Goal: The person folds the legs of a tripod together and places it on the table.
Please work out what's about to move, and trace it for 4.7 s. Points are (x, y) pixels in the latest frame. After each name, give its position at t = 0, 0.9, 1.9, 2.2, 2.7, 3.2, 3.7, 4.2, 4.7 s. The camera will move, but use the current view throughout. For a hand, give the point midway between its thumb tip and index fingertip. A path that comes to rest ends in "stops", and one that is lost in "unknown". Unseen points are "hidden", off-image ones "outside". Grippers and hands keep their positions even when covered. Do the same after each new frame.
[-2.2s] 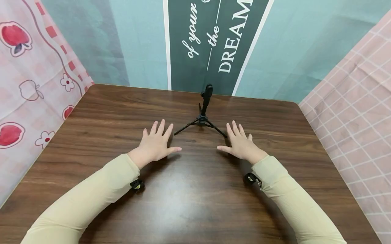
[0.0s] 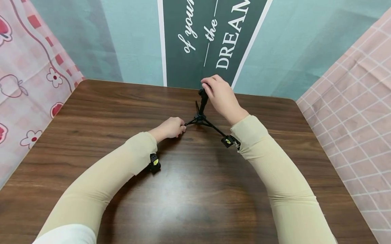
left hand: (188, 131) (192, 131) (191, 134) (192, 134) (193, 134) (193, 133) (194, 132) (194, 136) (193, 137)
right hand: (206, 82) (210, 88) stops

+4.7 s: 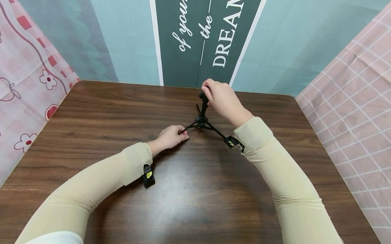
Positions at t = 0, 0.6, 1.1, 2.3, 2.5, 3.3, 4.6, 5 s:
right hand: (206, 87) (206, 88) (207, 89) (207, 89) (207, 89) (207, 91) (209, 96) (209, 96)

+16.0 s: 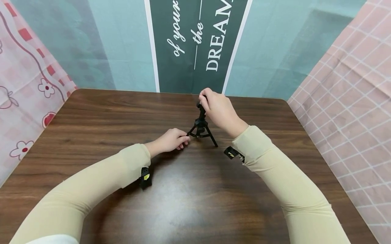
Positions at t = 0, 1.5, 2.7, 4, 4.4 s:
left hand: (192, 141) (192, 141) (193, 139) (198, 128) (198, 129)
right hand: (204, 97) (204, 95) (206, 99) (211, 139) (209, 139)

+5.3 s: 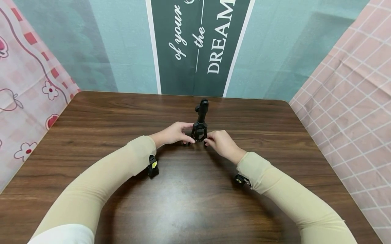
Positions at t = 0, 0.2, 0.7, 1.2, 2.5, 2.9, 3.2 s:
black mini tripod: (200, 125) (200, 125) (199, 124) (199, 123) (199, 120) (198, 119) (196, 117)
left hand: (200, 134) (200, 134) (200, 134) (199, 134) (200, 134) (197, 130) (194, 128)
right hand: (208, 142) (208, 142) (207, 140) (206, 139) (206, 104) (205, 97) (206, 96)

